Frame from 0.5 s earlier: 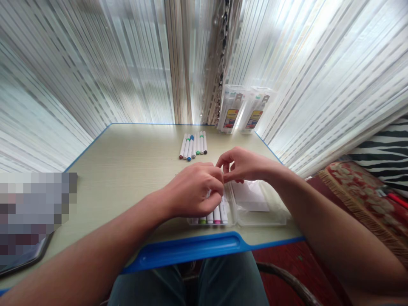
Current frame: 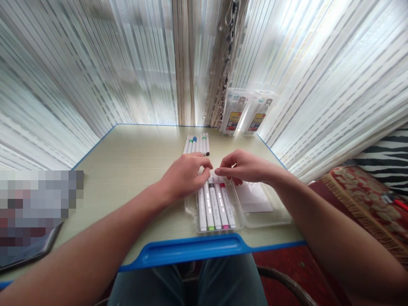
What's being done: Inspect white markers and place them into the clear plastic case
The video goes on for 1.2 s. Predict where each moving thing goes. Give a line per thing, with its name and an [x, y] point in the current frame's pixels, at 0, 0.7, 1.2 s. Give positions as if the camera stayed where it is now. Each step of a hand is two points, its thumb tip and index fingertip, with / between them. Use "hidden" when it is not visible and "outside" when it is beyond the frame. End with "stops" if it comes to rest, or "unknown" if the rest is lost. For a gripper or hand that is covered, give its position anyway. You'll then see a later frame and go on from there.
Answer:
right hand: [213, 176]/[227, 180] [222, 193]/[218, 180] [222, 194]/[219, 183]

